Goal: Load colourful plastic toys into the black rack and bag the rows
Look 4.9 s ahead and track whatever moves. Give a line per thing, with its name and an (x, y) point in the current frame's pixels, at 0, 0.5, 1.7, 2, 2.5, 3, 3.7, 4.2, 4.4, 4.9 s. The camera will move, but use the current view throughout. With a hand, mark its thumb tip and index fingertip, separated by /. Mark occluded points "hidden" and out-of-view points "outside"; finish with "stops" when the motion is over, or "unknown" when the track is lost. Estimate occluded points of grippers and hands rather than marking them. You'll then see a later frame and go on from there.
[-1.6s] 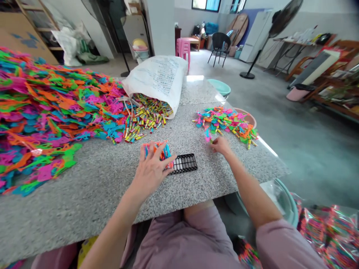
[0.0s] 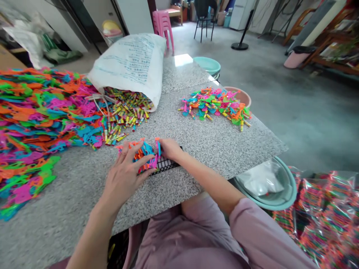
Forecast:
green and blue plastic toys: hidden hidden (206, 115) (189, 128) (168, 153) (162, 158) (147, 167) stops
orange plastic toy: hidden hidden hidden hidden (182, 125) (182, 125) (182, 125) (186, 133) (187, 135) (157, 147)
right hand: (158, 151)/(156, 148) (157, 157)/(156, 155) (208, 125)/(205, 122) (201, 137)/(202, 137) (160, 168)/(163, 165) (158, 170)/(162, 168) (163, 157)/(164, 150) unknown

